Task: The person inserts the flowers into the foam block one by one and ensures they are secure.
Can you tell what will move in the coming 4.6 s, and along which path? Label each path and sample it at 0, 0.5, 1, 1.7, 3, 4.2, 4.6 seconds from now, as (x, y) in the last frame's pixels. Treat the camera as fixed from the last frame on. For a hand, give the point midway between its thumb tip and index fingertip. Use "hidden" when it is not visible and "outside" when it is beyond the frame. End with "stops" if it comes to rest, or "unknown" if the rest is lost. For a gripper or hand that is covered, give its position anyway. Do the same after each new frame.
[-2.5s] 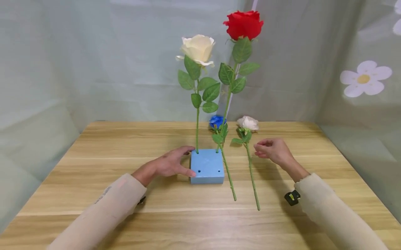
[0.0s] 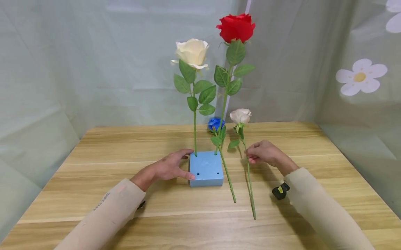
pale pink rose: (246, 151) (251, 143) (253, 136) (263, 126) (260, 108) (235, 112) hidden
right hand: (240, 155) (244, 147) (247, 142) (256, 133) (254, 115) (229, 117) unknown

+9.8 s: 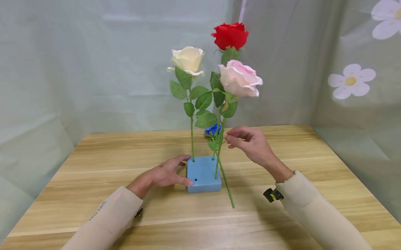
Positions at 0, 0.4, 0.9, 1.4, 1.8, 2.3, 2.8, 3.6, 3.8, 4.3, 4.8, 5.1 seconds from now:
blue rose: (220, 162) (220, 162) (220, 162) (220, 162) (220, 162) (220, 162) (220, 162) (220, 162) (220, 162) (225, 162) (229, 162) (229, 162)
right hand: (221, 138) (226, 139) (226, 142) (225, 144) (224, 146) (223, 149) (220, 153) (215, 162) (215, 164) (220, 167) (223, 168) (224, 167)

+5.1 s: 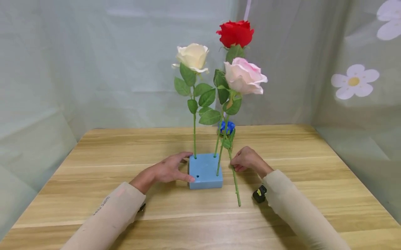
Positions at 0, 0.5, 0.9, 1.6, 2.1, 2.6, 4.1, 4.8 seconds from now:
blue rose: (231, 160) (232, 159) (232, 157) (233, 155) (235, 150) (241, 147) (260, 134) (275, 117)
right hand: (225, 165) (226, 165) (227, 162) (226, 159) (228, 155) (233, 153) (252, 141) (263, 132)

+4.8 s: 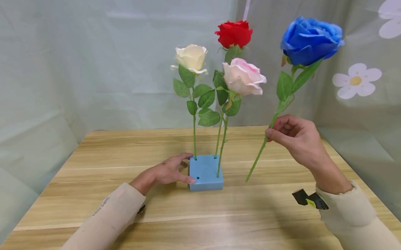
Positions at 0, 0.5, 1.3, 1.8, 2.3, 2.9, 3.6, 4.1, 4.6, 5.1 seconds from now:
blue rose: (275, 118) (261, 120) (216, 133) (209, 134) (204, 134) (201, 134) (195, 143) (194, 145) (196, 145) hidden
right hand: (263, 133) (249, 139) (208, 145) (201, 145) (196, 144) (193, 143) (188, 153) stops

